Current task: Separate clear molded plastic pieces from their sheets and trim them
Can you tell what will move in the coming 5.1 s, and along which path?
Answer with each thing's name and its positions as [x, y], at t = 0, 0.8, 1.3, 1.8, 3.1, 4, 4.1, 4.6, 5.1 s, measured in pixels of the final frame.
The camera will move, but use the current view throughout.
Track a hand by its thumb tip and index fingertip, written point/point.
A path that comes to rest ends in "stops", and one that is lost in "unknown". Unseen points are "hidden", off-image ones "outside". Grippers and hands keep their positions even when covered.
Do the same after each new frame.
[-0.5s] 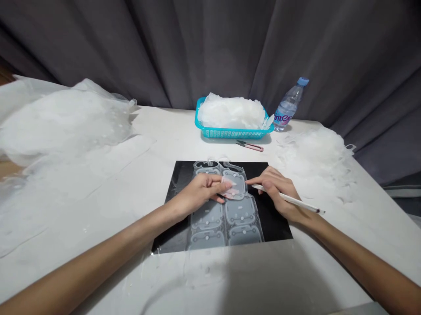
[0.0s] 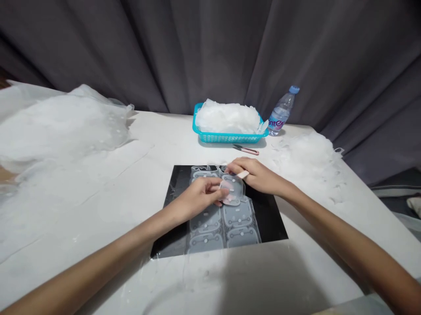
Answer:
white craft knife: [241, 175] [230, 168] [218, 175] [237, 166] [255, 197] [264, 193] [263, 193] [260, 194] [247, 181]
clear molded plastic piece: [232, 190] [235, 199] [238, 206] [234, 198] [230, 188] [230, 191] [230, 189] [230, 187] [234, 195]
clear molded plastic sheet: [223, 214] [221, 215] [223, 216] [223, 213] [225, 211] [230, 210] [230, 210] [229, 210] [227, 213]
left hand: [234, 192]/[231, 197] [236, 192]/[217, 208] [233, 199]/[222, 215] [232, 194]/[221, 209] [244, 193]/[239, 189] [240, 185]/[238, 191] [239, 186]/[237, 190] [246, 184]/[240, 189] [254, 191]/[246, 199]
right hand: [228, 168]/[229, 179] [226, 190]/[229, 191] [220, 190]/[231, 184] [225, 183]/[232, 186] [243, 194]/[241, 198] [243, 189]/[242, 197] [242, 188]/[241, 198] [244, 185]/[242, 193] [246, 180]/[240, 181]

